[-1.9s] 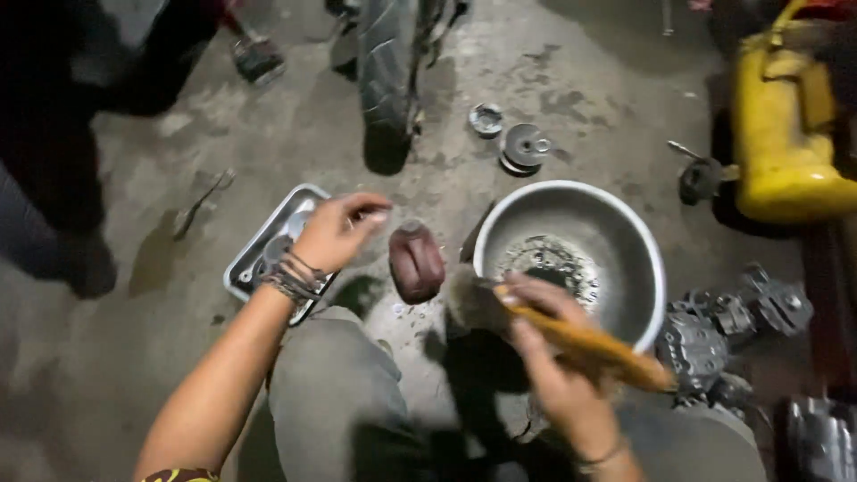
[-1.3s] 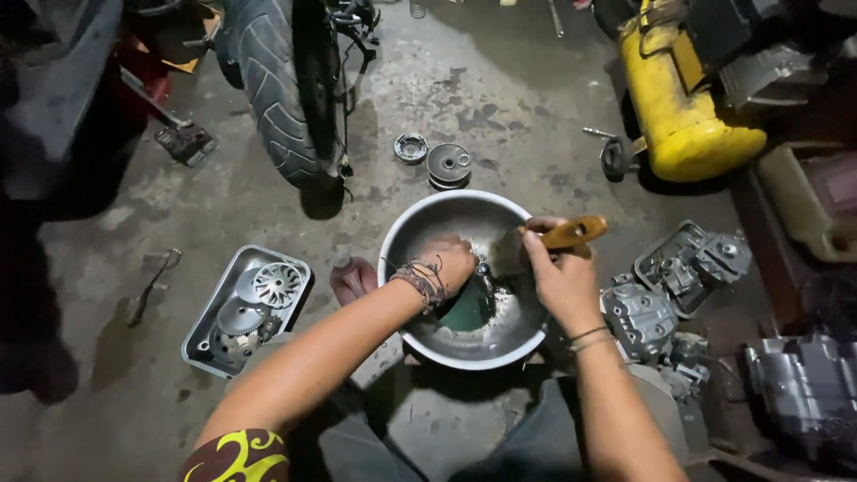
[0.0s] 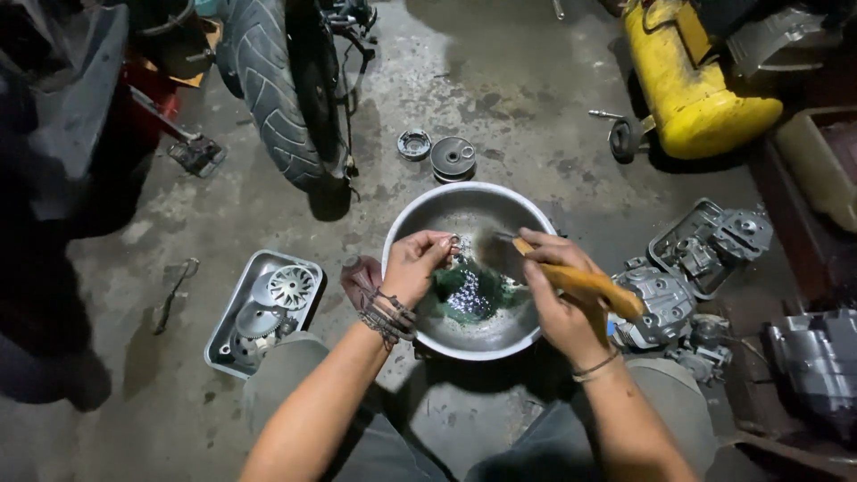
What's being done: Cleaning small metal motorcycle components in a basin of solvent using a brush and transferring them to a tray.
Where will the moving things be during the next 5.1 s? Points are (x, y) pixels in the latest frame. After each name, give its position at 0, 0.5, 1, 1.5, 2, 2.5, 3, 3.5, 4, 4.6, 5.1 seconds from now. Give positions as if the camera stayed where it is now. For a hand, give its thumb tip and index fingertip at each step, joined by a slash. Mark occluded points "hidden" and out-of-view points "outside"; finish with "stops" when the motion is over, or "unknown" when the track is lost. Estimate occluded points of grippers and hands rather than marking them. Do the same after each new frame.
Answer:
paintbrush with orange handle: (552, 270) (537, 271) (525, 287) (547, 277) (545, 282) (561, 282) (512, 286) (555, 283) (547, 285) (543, 288) (564, 285)
small metal nut: (455, 241) (458, 244) (449, 248) (454, 248) (445, 254) (447, 257) (456, 258) (452, 253) (451, 245) (451, 251) (454, 257)
left hand: (448, 241)/(452, 238) (452, 242)/(460, 236) (451, 244)/(453, 230) (447, 250)/(454, 233) (443, 257)/(451, 228) (446, 260)/(435, 222) (445, 262)/(437, 228) (442, 252)/(451, 243) (450, 246)/(440, 222) (447, 252)/(445, 225) (445, 257)/(436, 224)
right hand: (527, 260)/(526, 259) (509, 262)/(511, 260) (498, 277)/(501, 277) (519, 262)/(521, 262) (512, 268)/(515, 269) (530, 265)/(534, 267) (495, 285)/(495, 284) (526, 268)/(527, 269) (514, 282)/(520, 281) (510, 282)/(512, 285) (533, 272)/(530, 276)

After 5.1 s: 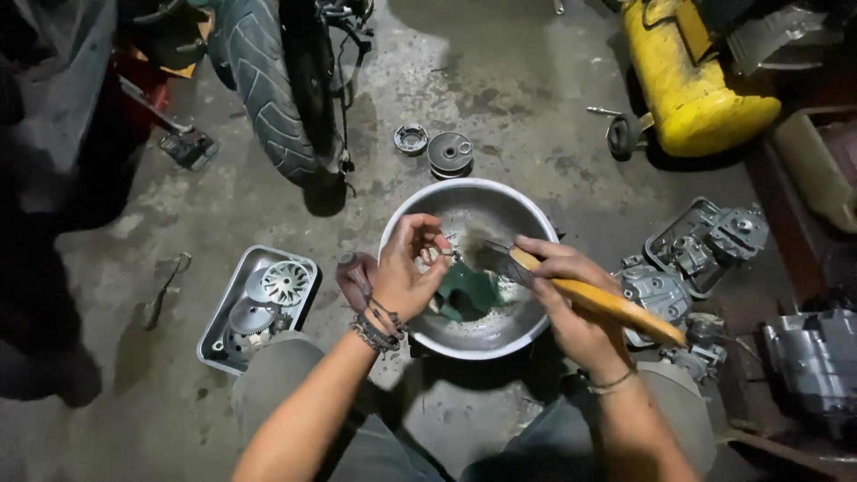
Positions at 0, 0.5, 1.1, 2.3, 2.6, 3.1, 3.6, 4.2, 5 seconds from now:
paintbrush with orange handle: (565, 287) (544, 282) (578, 271) (548, 254) (495, 234) (301, 324) (341, 322) (496, 253) (605, 236)
small metal nut: (453, 256) (454, 259) (457, 266) (451, 250) (316, 237) (268, 359) hidden hidden hidden
left hand: (443, 256)/(434, 222) (449, 260)/(445, 226) (456, 268)/(459, 266) (450, 251)/(453, 241) (322, 242)/(313, 224) (261, 365)/(271, 356) (250, 359)/(260, 350) (380, 244)/(388, 237) (498, 263)/(494, 250)
right hand: (533, 273)/(530, 277) (523, 282)/(521, 284) (550, 262)/(549, 265) (528, 242)/(530, 246) (461, 224)/(460, 219) (283, 328)/(284, 318) (323, 326)/(335, 316) (463, 246)/(460, 232) (585, 224)/(587, 215)

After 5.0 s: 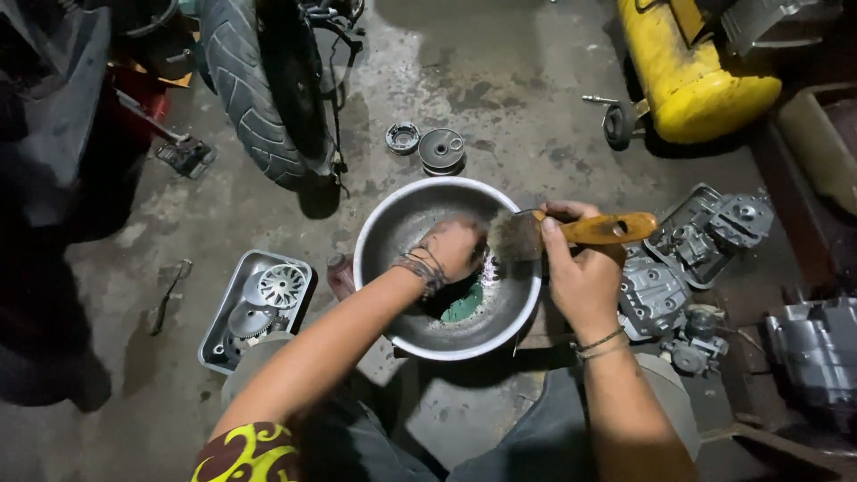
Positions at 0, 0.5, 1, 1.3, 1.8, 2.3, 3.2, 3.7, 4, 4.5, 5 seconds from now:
paintbrush with orange handle: (569, 232) (539, 249) (522, 272) (515, 273) (552, 266) (515, 269) (516, 276) (515, 273) (543, 269) (499, 278) (520, 273)
small metal nut: hidden (440, 265) (432, 252) (433, 251) (422, 247) (432, 261) (421, 251) (433, 265) (431, 256) (417, 252) (432, 251)
left hand: (480, 260)/(476, 247) (437, 272)/(442, 257) (427, 252)/(432, 243) (428, 252)/(431, 248) (416, 248)/(423, 231) (431, 263)/(433, 255) (421, 253)/(427, 239) (436, 270)/(438, 256) (422, 251)/(433, 248) (417, 248)/(427, 246) (424, 252)/(432, 248)
right hand: (548, 220)/(551, 211) (513, 240)/(515, 229) (490, 262)/(489, 259) (486, 263)/(485, 262) (527, 245)/(527, 248) (480, 258)/(483, 257) (491, 260)/(495, 262) (485, 259)/(490, 265) (517, 247)/(520, 251) (471, 265)/(475, 269) (493, 255)/(494, 259)

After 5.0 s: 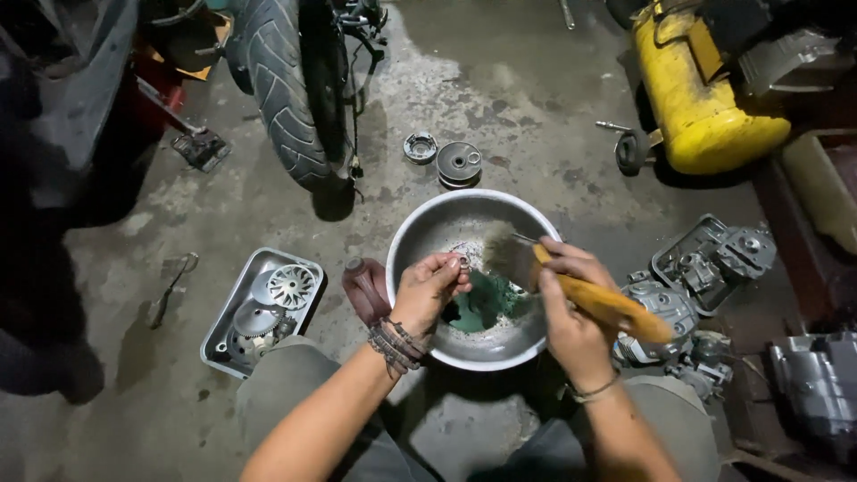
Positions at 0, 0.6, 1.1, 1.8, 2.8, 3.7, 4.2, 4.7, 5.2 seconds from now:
paintbrush with orange handle: (570, 287) (569, 295) (553, 295) (540, 315) (533, 318) (439, 261) (318, 339) (323, 333) (491, 291)
small metal nut: (462, 261) (462, 259) (460, 261) (455, 260) (482, 263) (290, 291) (265, 369) hidden hidden
left hand: (455, 261)/(461, 257) (458, 266)/(454, 251) (456, 268)/(442, 235) (453, 264)/(439, 230) (460, 273)/(480, 253) (288, 295)/(270, 268) (263, 373)/(248, 359) (215, 358)/(208, 347) (344, 257)/(354, 240)
right hand: (544, 268)/(544, 272) (541, 275)/(541, 276) (530, 282)/(531, 285) (506, 306)/(507, 308) (531, 327)/(510, 312) (433, 247)/(434, 244) (307, 340)/(310, 337) (309, 332)/(311, 328) (463, 281)/(467, 267)

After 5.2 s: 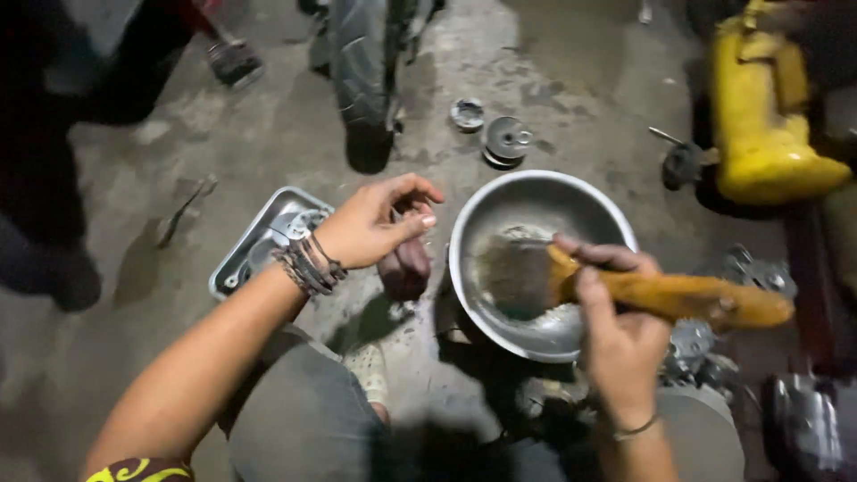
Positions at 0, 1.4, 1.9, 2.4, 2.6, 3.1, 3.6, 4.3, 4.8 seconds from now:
paintbrush with orange handle: (616, 287) (702, 275) (639, 278) (638, 292) (640, 299) (687, 286) (696, 288) (637, 297) (680, 294)
left hand: (433, 218)/(440, 201) (540, 255)/(547, 242) (530, 236)/(528, 229) (522, 236)/(526, 227) (520, 238)/(528, 229) (526, 238)/(533, 234) (533, 239)/(537, 230) (521, 245)/(509, 218) (527, 241)/(524, 235)
right hand: (584, 270)/(590, 257) (682, 259)/(685, 252) (616, 264)/(613, 262) (613, 278)/(611, 282) (616, 281)/(616, 285) (669, 267)/(664, 271) (679, 265)/(681, 271) (610, 290)/(612, 290) (652, 275)/(648, 276)

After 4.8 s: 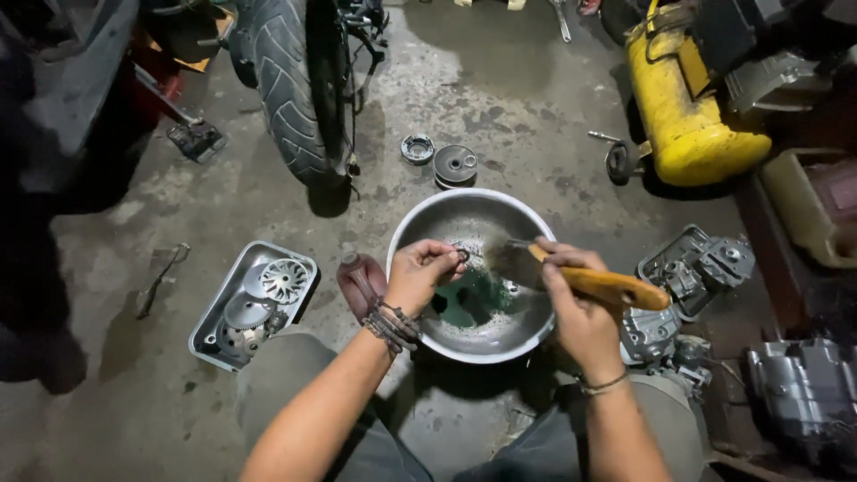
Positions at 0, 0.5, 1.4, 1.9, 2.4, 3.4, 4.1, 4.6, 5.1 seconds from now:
paintbrush with orange handle: (570, 277) (578, 278) (592, 272) (578, 286) (576, 283) (297, 336) (303, 318) (580, 261) (617, 260)
small metal ring nut: (462, 256) (458, 255) (470, 262) (469, 286) (450, 264) (253, 374) hidden hidden hidden
left hand: (456, 254)/(455, 249) (453, 259)/(453, 247) (467, 264)/(469, 260) (472, 293)/(472, 306) (446, 262)/(444, 260) (262, 365)/(262, 366) (262, 300)/(272, 294) (455, 261)/(453, 257) (457, 263)/(456, 262)
right hand: (544, 264)/(542, 266) (556, 261)/(554, 265) (575, 258)/(572, 264) (554, 271)/(554, 274) (556, 266)/(555, 270) (282, 341)/(281, 334) (287, 321)/(287, 306) (559, 245)/(558, 231) (599, 244)/(600, 233)

